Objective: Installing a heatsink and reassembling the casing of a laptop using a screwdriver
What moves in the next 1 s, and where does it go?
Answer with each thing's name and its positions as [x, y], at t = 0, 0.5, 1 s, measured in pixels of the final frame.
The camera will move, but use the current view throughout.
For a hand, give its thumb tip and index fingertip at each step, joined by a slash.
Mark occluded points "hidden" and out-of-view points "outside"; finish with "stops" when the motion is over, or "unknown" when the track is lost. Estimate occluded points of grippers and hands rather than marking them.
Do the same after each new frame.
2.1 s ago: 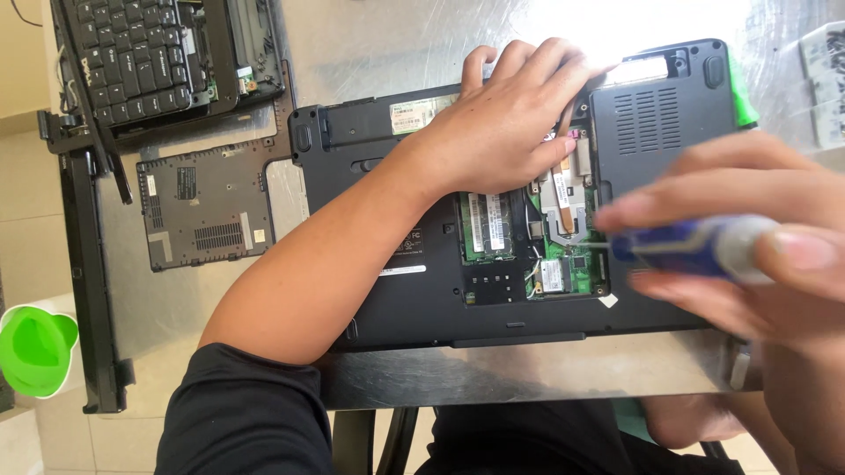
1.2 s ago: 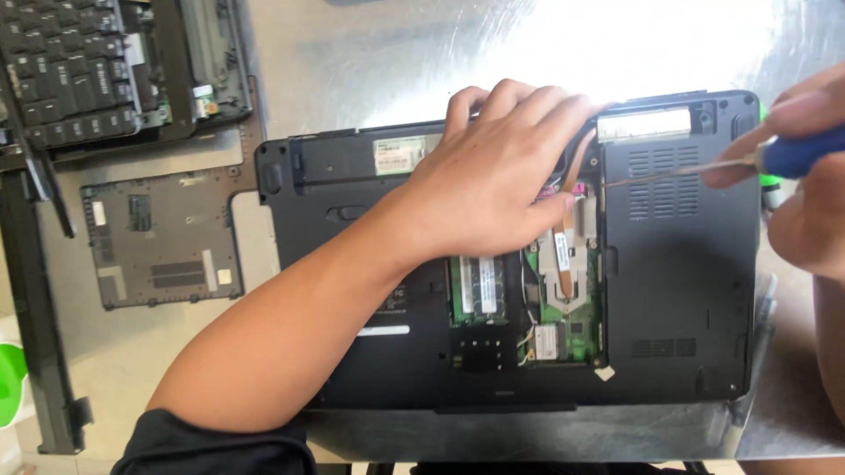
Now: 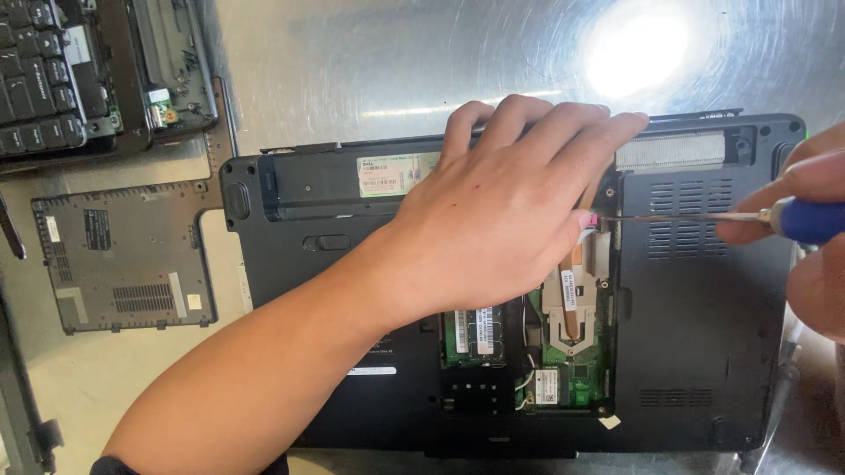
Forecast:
blue-handled screwdriver: [790, 219] [775, 232] [783, 233]
right hand: [833, 236]/[770, 168] [780, 252]/[766, 187] [789, 282]/[739, 201]

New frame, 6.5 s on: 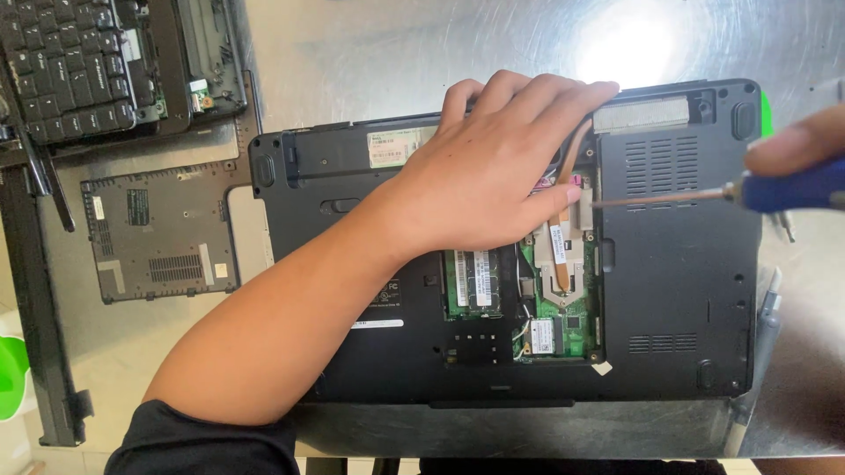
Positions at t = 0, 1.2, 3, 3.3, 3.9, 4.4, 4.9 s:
blue-handled screwdriver: [759, 191] [721, 264] hidden hidden hidden [740, 245] [747, 234]
left hand: [575, 186]/[611, 94] [587, 209]/[613, 91] [587, 209]/[616, 100] [588, 211]/[616, 100] [587, 203]/[616, 100] stops
right hand: [842, 185]/[769, 112] [772, 243]/[698, 167] unknown

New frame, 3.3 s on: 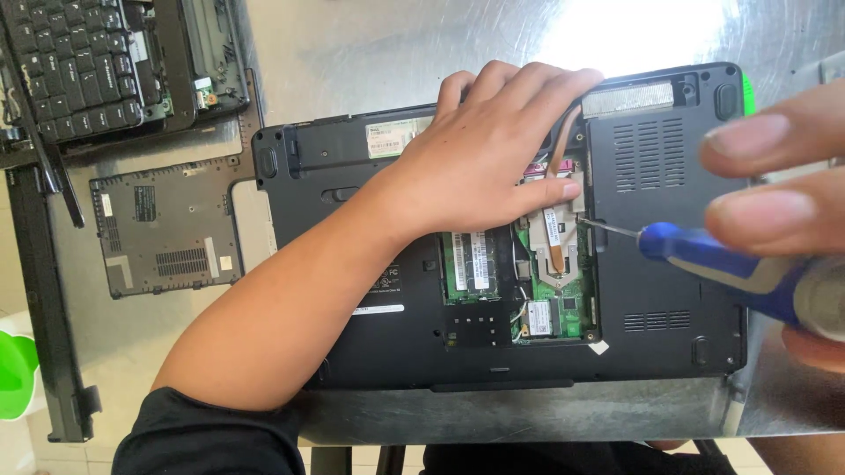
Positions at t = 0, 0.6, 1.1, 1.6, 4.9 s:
blue-handled screwdriver: hidden hidden [719, 213] [726, 203] [625, 214]
left hand: [576, 192]/[598, 82] [575, 183]/[598, 81] [575, 180]/[598, 80] [575, 180]/[600, 82] [559, 223]/[587, 217]

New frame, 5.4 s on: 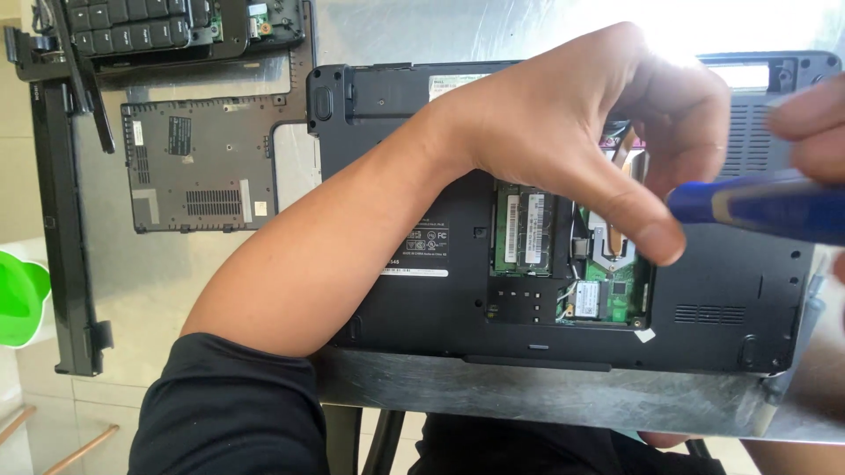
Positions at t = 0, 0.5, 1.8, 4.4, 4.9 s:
blue-handled screwdriver: [733, 205] [750, 192] [772, 178] [749, 90] [743, 121]
left hand: [671, 268]/[686, 190] [688, 250]/[716, 197] [706, 224]/[703, 192] [713, 108]/[746, 86] [706, 158]/[740, 104]

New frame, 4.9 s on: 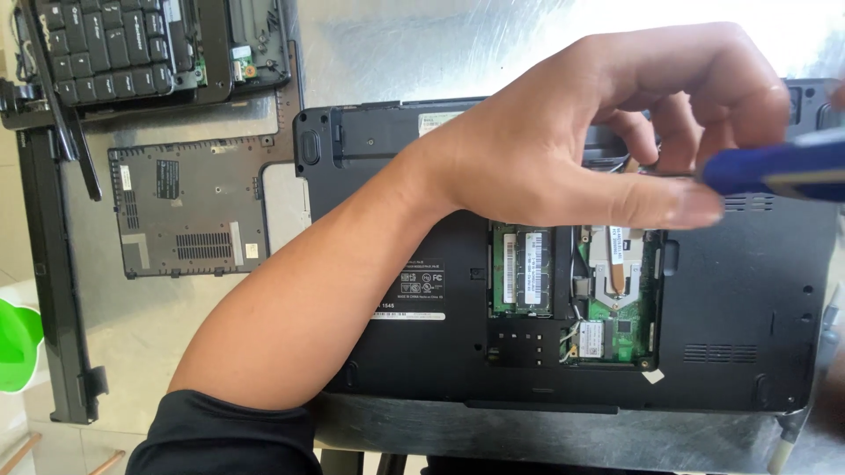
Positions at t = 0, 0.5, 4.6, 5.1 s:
blue-handled screwdriver: [753, 169] [842, 126] [791, 130] outside
left hand: [714, 207]/[748, 151] [747, 200]/[769, 116] [753, 218]/[736, 145] [759, 199]/[759, 161]

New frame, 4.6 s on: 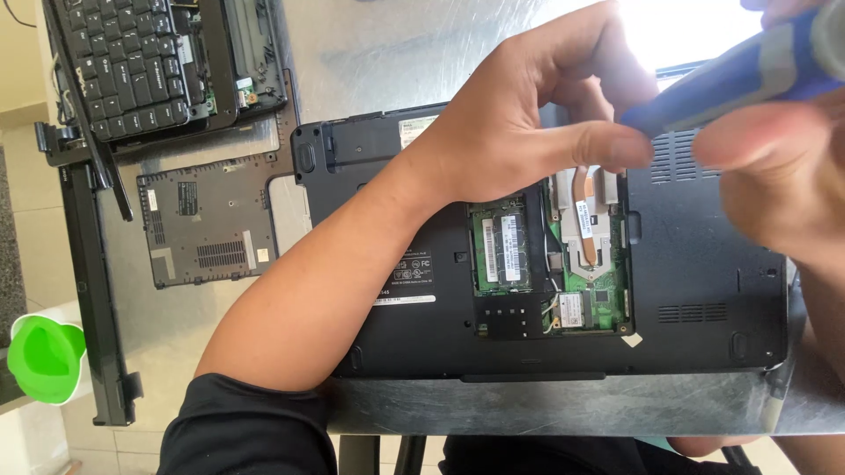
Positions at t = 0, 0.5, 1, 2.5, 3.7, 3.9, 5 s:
blue-handled screwdriver: [706, 95] [701, 69] [700, 51] outside outside outside outside
left hand: [642, 161]/[631, 106] [636, 143]/[651, 117] [633, 113]/[659, 86] [645, 204]/[685, 109] [489, 295]/[476, 237] [343, 320]/[288, 261] [288, 298]/[332, 287]

